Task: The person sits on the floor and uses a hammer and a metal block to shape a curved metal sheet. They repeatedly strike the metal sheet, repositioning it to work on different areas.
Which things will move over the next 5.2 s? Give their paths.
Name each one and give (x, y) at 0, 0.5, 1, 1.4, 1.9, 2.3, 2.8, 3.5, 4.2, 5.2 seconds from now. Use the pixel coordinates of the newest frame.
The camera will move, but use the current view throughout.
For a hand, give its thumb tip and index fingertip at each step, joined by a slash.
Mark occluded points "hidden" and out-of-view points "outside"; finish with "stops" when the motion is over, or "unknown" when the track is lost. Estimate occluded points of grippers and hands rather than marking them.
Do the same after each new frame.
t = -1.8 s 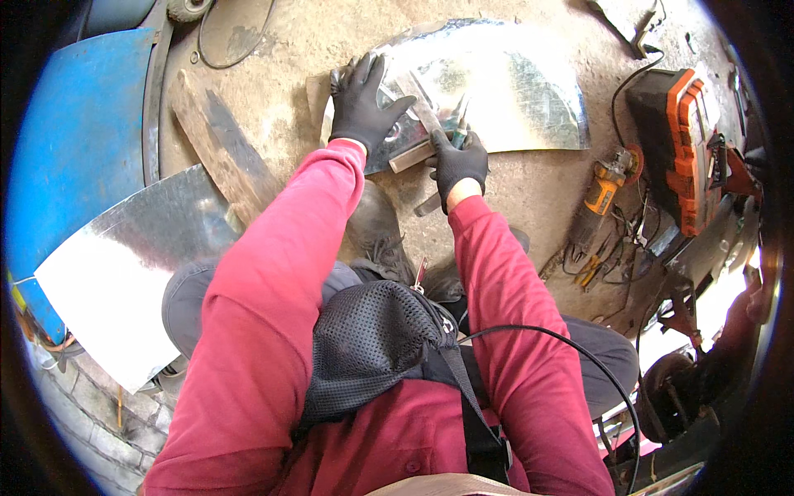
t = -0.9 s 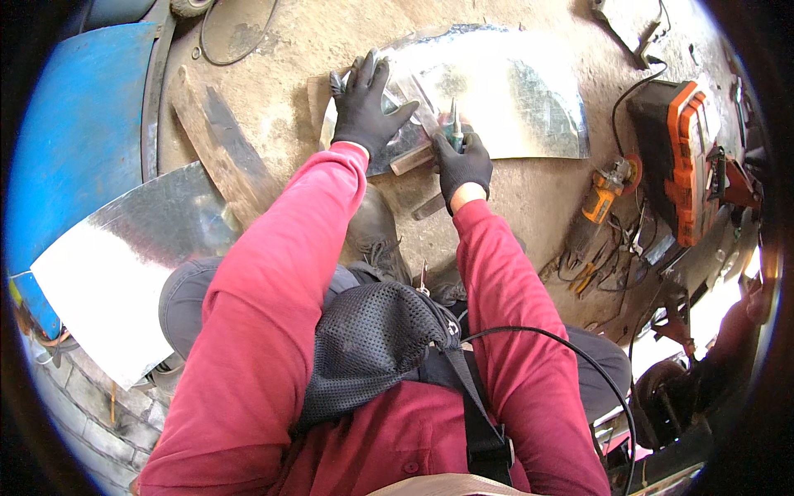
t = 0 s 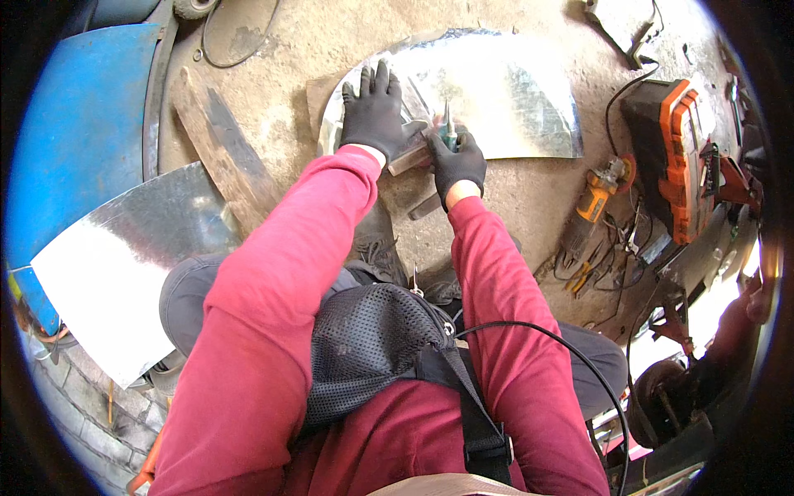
curved shiny metal sheet with embossed grooves: (471, 94) (471, 94) (471, 94) (471, 94) (471, 94) (471, 94) (455, 117) (469, 124) (629, 191) (659, 188)
steel try square: (423, 130) (416, 126) (415, 133) (424, 132) (423, 132) (438, 167) (441, 244) stops
green-handled screwdriver: (449, 129) (422, 97) (411, 92) (443, 93) (432, 112) (483, 207) (472, 213) (465, 212) stops
wooden plank with dark stain: (226, 145) (226, 145) (226, 145) (226, 145) (226, 145) (226, 145) (226, 145) (226, 145) (217, 134) (354, 47)
left hand: (420, 118)/(389, 71) (411, 116)/(392, 73) (405, 108)/(396, 73) (419, 118)/(393, 73) (409, 111)/(394, 75) (437, 161)/(425, 132) (347, 110)/(319, 110) (344, 94)/(328, 107) (248, 130)/(204, 131) (341, 92)/(311, 30)
right hand: (431, 134)/(445, 147) (431, 104)/(427, 85) (428, 106)/(426, 102) (453, 103)/(449, 100) (445, 131)/(446, 127) (493, 214)/(500, 192) (469, 197)/(486, 182) (504, 137)/(500, 131) (647, 239)/(636, 223) (676, 241)/(692, 213)

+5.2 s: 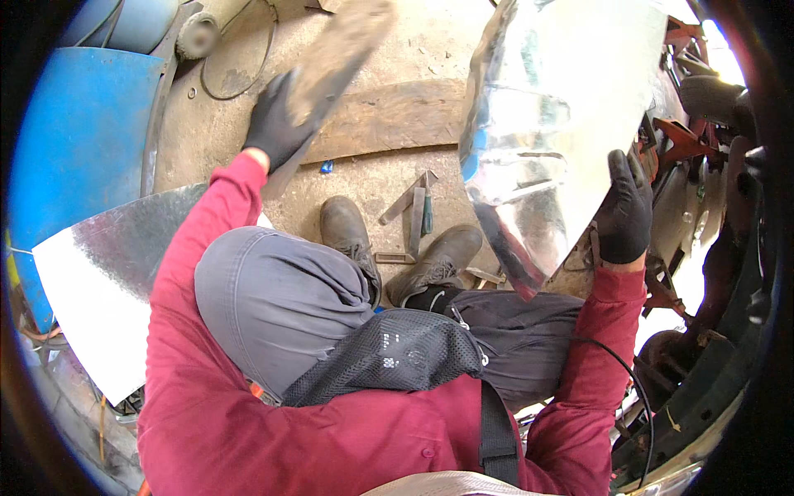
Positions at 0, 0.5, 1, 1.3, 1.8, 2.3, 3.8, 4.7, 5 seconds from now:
curved shiny metal sheet with embossed grooves: (558, 124) (539, 115) (372, 116) (361, 101) (363, 113) (355, 121) (349, 108) (355, 103) (348, 107)
green-handled screwdriver: (427, 211) (427, 211) (427, 211) (427, 211) (427, 211) (427, 211) (427, 211) (445, 194) (452, 188)
wooden plank with dark stain: (325, 77) (386, 92) (444, 68) stops
metal-handled hammer: (483, 280) (483, 280) (483, 280) (483, 280) (483, 280) (483, 280) (486, 209) (455, 207) (489, 194)
left hand: (315, 116)/(292, 69) (354, 130)/(339, 80) (295, 134)/(308, 137) (318, 146)/(316, 151) (320, 145)/(316, 149) (317, 148)/(286, 115) (321, 148)/(313, 114) (317, 157)/(313, 125) (316, 148)/(311, 116)
right hand: (601, 171)/(606, 142) (587, 168)/(583, 142) (412, 124)/(413, 128) (402, 115)/(404, 127) (499, 190)/(503, 183) (546, 292)/(548, 288) (482, 211)/(479, 201) (453, 207)/(442, 197) (486, 201)/(487, 186)

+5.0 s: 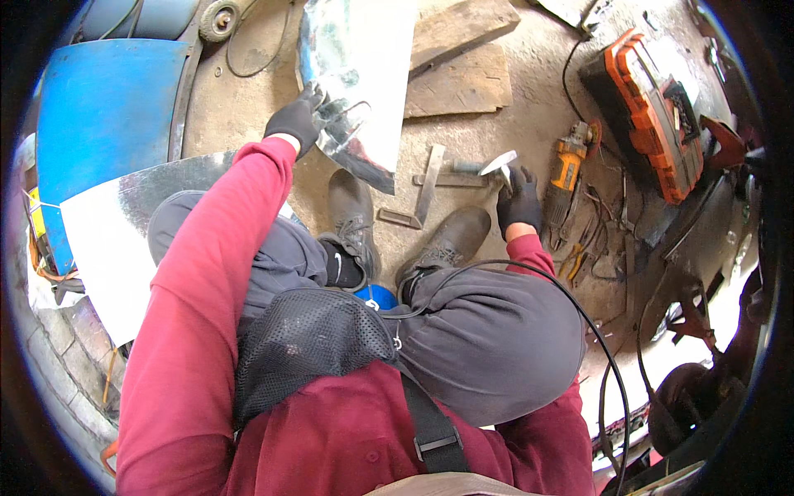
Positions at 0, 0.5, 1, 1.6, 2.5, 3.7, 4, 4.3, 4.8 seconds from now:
curved shiny metal sheet with embossed grooves: (357, 81) (359, 76) (358, 72) (429, 58) (405, 68) (379, 75) (383, 57) (380, 66) (353, 65)
green-handled screwdriver: (464, 166) (485, 124) (485, 124) (485, 124) (485, 124) (485, 124) (485, 124) (485, 124) hidden
metal-handled hammer: (506, 176) (486, 195) (523, 217) (532, 452) outside (395, 220) (366, 372) (344, 325) (351, 178)
flat steel bar chisel: (452, 181) (452, 181) (522, 209) (561, 283) outside (381, 138) (358, 243) (342, 214) (330, 123)
left hand: (322, 119)/(320, 90) (324, 124)/(320, 95) (325, 120)/(314, 88) (369, 90)/(380, 86) (377, 99)/(379, 93) (356, 109)/(359, 112) (360, 97)/(361, 106) (360, 98)/(362, 105) (332, 122)/(319, 96)
right hand: (505, 185)/(507, 169) (481, 192)/(478, 181) (518, 236)/(527, 230) (583, 423)/(580, 426) unknown

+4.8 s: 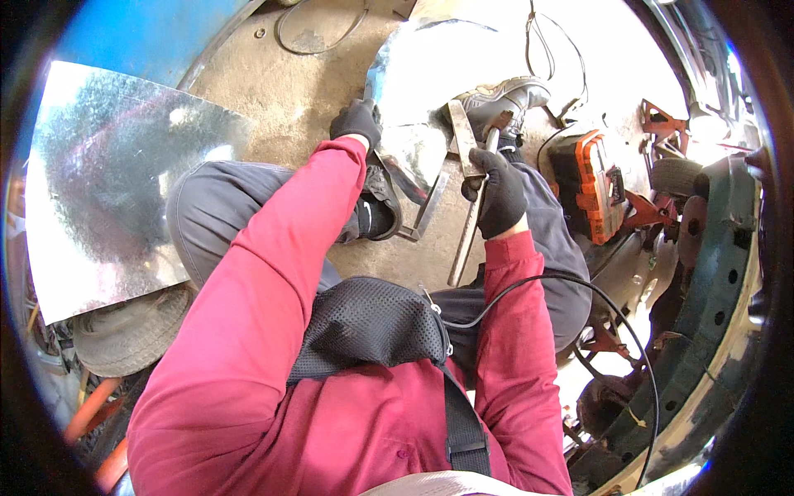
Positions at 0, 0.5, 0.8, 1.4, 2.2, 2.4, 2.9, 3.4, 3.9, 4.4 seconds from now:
metal-handled hammer: (481, 180) (465, 186) (446, 176) (459, 171) (488, 137) (498, 115) (462, 106) (434, 89) (442, 105) (461, 160)
flat steel bar chisel: (463, 136) (446, 141) (426, 153) (377, 79) (371, 88) (370, 90) (371, 92) (384, 96) (372, 97) (360, 91)
left hand: (379, 129)/(371, 103) (387, 144)/(379, 123) (410, 174)/(426, 138) (386, 82)/(373, 93) (377, 99)/(368, 102) (381, 95)/(373, 102) (380, 100)/(358, 111) (391, 106)/(380, 104) (384, 101)/(371, 108) (368, 88)/(370, 91)
right hand: (480, 152)/(470, 154) (459, 149)/(454, 155) (440, 154)/(431, 163) (449, 156)/(443, 159) (502, 168)/(503, 146) (510, 154)/(511, 129) (482, 150)/(481, 117) (465, 130)/(459, 92) (462, 149)/(462, 105) (449, 181)/(458, 178)

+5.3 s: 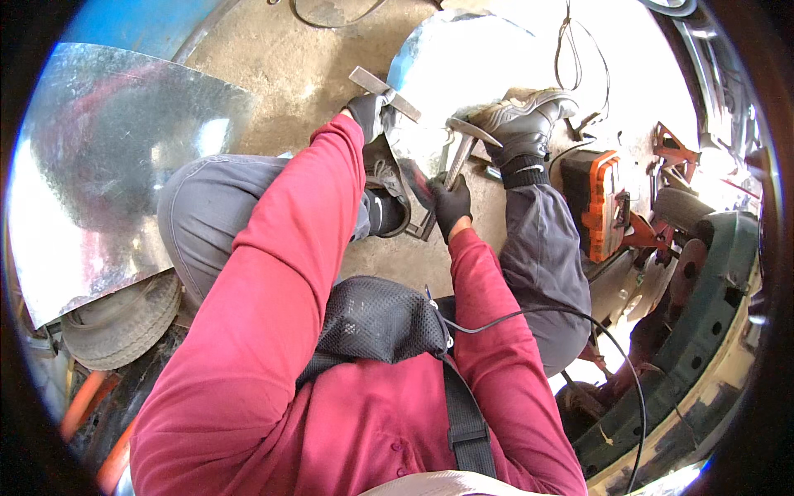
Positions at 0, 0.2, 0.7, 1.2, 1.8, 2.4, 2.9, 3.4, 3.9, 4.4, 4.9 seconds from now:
metal-handled hammer: (458, 164) (463, 166) (555, 146) (511, 113) (508, 102) (592, 74) (534, 96) (517, 118) (616, 101) (570, 101) (537, 117)
flat steel bar chisel: (385, 94) (378, 79) (395, 78) (400, 86) (424, 96) (413, 91) (415, 93) (407, 90) (428, 96) stops
left hand: (393, 93)/(396, 95) (388, 82)/(387, 87) (402, 88)/(390, 93) (412, 94)/(390, 100) (425, 104)/(414, 96) (418, 103)/(402, 100) (422, 102)/(408, 98) (417, 100)/(399, 106) (430, 105)/(418, 99) stops
right hand: (433, 181)/(438, 178) (443, 185)/(447, 182) (550, 183)/(549, 177) (521, 171)/(531, 134) (515, 166)/(520, 125) (554, 155)/(575, 108) (537, 156)/(552, 113) (521, 169)/(533, 130) (560, 160)/(584, 117) (560, 165)/(586, 125) (535, 171)/(553, 130)

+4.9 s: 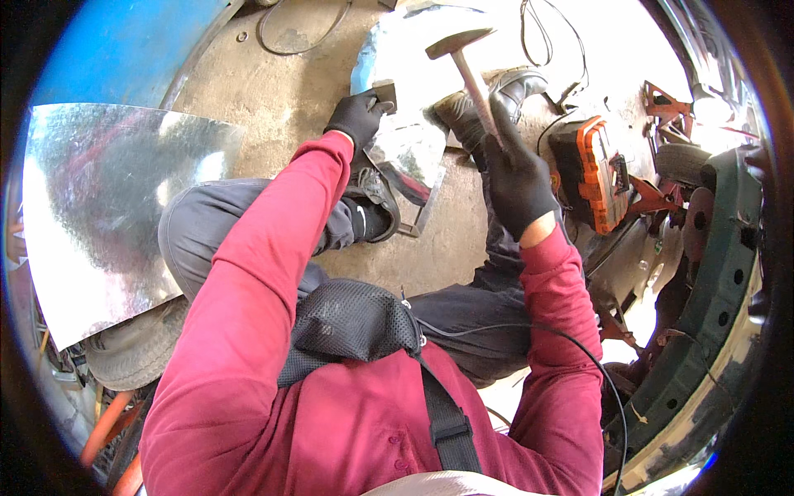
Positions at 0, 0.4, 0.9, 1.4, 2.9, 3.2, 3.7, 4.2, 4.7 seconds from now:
metal-handled hammer: (475, 87) (451, 112) (577, 62) (501, 77) (570, 65) (470, 109) (590, 79) (521, 127) (507, 119)
flat steel bar chisel: (383, 95) (401, 101) (388, 94) (393, 96) (403, 92) (398, 91) (419, 90) (354, 64) (351, 72)
left hand: (389, 102)/(381, 103) (400, 109)/(396, 102) (397, 107)/(386, 104) (399, 103)/(389, 104) (407, 102)/(400, 100) (404, 109)/(400, 100) (418, 101)/(410, 95) (369, 75)/(359, 81) (358, 82)/(349, 85)
right hand: (488, 141)/(494, 95) (483, 154)/(484, 109) (548, 122)/(566, 76) (511, 136)/(522, 91) (541, 129)/(563, 90) (492, 157)/(491, 116) (541, 135)/(562, 96) (529, 172)/(537, 142) (519, 167)/(525, 140)

